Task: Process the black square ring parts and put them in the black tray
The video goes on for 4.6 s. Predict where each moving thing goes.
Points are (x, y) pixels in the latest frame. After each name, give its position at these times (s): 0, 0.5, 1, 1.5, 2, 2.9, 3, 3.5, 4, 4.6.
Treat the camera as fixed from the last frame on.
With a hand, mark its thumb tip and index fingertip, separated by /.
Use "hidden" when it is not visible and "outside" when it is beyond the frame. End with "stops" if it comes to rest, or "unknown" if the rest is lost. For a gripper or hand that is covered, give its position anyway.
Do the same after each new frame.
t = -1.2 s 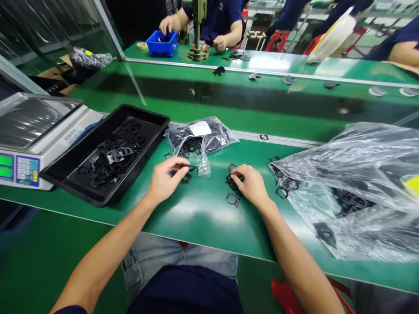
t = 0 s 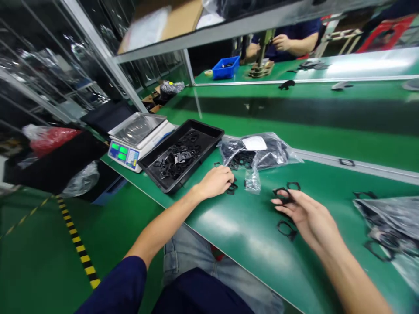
black square ring part: (282, 194) (274, 193) (268, 197) (270, 201) (264, 199) (263, 200) (263, 200) (266, 201) (266, 199) (267, 204)
black square ring part: hidden (232, 174) (254, 176) (268, 200) (263, 199) (262, 200) (262, 200) (265, 201) (265, 199) (267, 204)
left hand: (229, 182)/(230, 184) (228, 178)/(229, 179) (251, 174)/(253, 169) (264, 200)/(266, 200) (261, 194)/(260, 195) (260, 195)/(259, 196) (261, 195)/(259, 197) (263, 200)/(260, 197) (262, 197)/(259, 195) (260, 200)/(265, 200)
right hand: (287, 187)/(282, 192) (275, 192)/(274, 191) (272, 199)/(276, 194) (270, 199)/(274, 200) (267, 201)/(269, 198) (267, 202)/(269, 200) (267, 203)/(269, 200) (268, 202)/(270, 203) (268, 203)/(270, 202) (273, 199)/(276, 200)

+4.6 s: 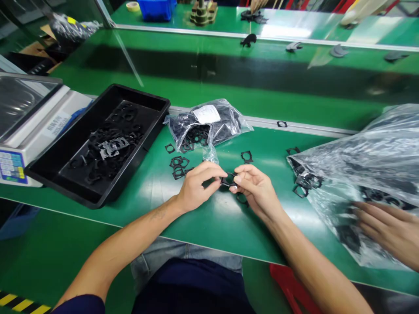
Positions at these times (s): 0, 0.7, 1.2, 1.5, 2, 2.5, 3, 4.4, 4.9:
black square ring part: (228, 180) (227, 181) (230, 182) (229, 183) (230, 183) (231, 183) (231, 183) (231, 175) (231, 167)
black square ring part: (228, 180) (227, 181) (230, 182) (229, 183) (230, 183) (231, 183) (231, 183) (230, 175) (230, 167)
left hand: (221, 177)/(226, 176) (223, 178)/(222, 180) (231, 188)/(229, 185) (230, 189)/(227, 188) (230, 190)/(231, 189) (228, 187)/(229, 188) (228, 188)/(229, 189) (228, 173)/(227, 172) (226, 168)/(228, 162)
right hand: (233, 175)/(236, 172) (230, 180)/(231, 180) (230, 179)/(230, 177) (229, 179)/(228, 178) (231, 179)/(229, 176) (231, 179)/(228, 176) (233, 179)/(229, 177) (230, 176)/(233, 178) unknown

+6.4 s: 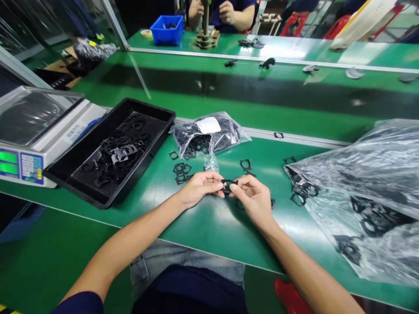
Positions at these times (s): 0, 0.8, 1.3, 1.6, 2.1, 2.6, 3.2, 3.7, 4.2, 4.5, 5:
black square ring part: (228, 187) (223, 181) (223, 185) (226, 186) (224, 186) (225, 187) (224, 187) (221, 191) (224, 185) stops
left hand: (227, 184)/(223, 184) (226, 182)/(219, 178) (227, 185)/(222, 179) (226, 183)/(222, 179) (225, 184)/(220, 180) (225, 183)/(222, 181) (224, 184)/(222, 182) (223, 194)/(220, 194) (225, 182)/(221, 182) (225, 182)/(222, 179) (220, 183)/(219, 179)
right hand: (228, 185)/(235, 188) (224, 184)/(227, 180) (225, 186)/(225, 187) (228, 184)/(226, 188) (227, 186)/(223, 188) (228, 185)/(226, 195) (225, 184)/(223, 190) (222, 188)/(222, 194) (228, 183)/(226, 188) (226, 183)/(225, 183) (222, 190)/(221, 181)

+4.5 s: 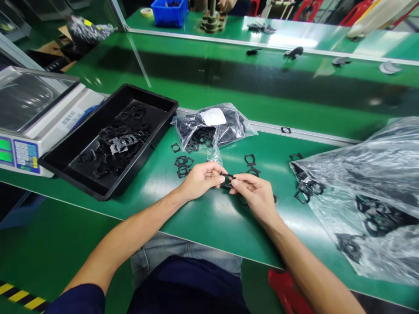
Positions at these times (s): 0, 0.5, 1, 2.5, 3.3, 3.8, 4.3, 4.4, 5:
black square ring part: hidden hidden hidden (246, 167) (230, 177) (235, 175) (228, 176) (228, 177) (232, 177)
black square ring part: hidden hidden hidden hidden (203, 167) (233, 174) stops
left hand: (230, 177)/(227, 173) (225, 178)/(224, 174) (224, 178)/(226, 178) (169, 165)/(171, 162) (201, 166)/(203, 165) (229, 175)/(230, 175) (225, 169)/(223, 172) (225, 169)/(224, 172) (228, 175)/(226, 175)
right hand: (231, 178)/(230, 178) (226, 185)/(226, 176) (226, 184)/(228, 185) (251, 159)/(247, 167) (232, 176)/(226, 173) (236, 174)/(235, 172) (232, 176)/(231, 174) (232, 176)/(232, 175) (232, 179)/(235, 178)

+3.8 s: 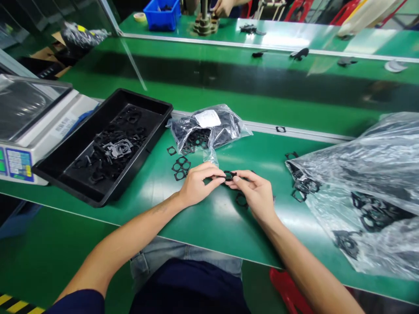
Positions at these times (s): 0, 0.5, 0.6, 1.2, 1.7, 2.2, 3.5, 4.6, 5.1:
black square ring part: (230, 176) (223, 178) (224, 178) (227, 178) (228, 176) (228, 180) (227, 179) (227, 186) (227, 184)
black square ring part: (228, 175) (223, 178) (223, 178) (225, 178) (227, 175) (227, 181) (227, 179) (227, 186) (226, 184)
left hand: (224, 176)/(225, 176) (220, 170)/(219, 173) (220, 171)/(219, 174) (223, 177)/(221, 176) (223, 175)/(220, 173) (221, 177)/(224, 177) (224, 178)/(221, 177) (227, 188)/(226, 185) (226, 185)/(226, 184)
right hand: (230, 175)/(230, 173) (226, 177)/(227, 175) (226, 177)/(227, 176) (227, 181)/(230, 179) (231, 179)/(230, 180) (232, 176)/(237, 181) (226, 181)/(231, 180) (229, 182)/(237, 185) (228, 182)/(238, 185)

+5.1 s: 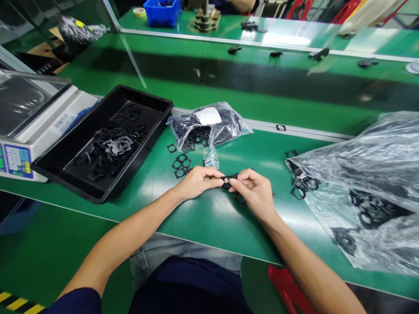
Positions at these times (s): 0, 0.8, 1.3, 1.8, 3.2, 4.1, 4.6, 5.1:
left hand: (227, 182)/(226, 181) (227, 177)/(221, 175) (227, 179)/(221, 173) (226, 174)/(218, 172) (226, 177)/(224, 175) (226, 183)/(224, 181) (226, 176)/(222, 173) (224, 180)/(221, 176)
right hand: (228, 179)/(238, 182) (230, 175)/(235, 177) (222, 182)/(225, 176) (224, 179)/(226, 179) (229, 177)/(226, 186) (230, 177)/(228, 179) (228, 177)/(228, 176) (225, 181)/(222, 178)

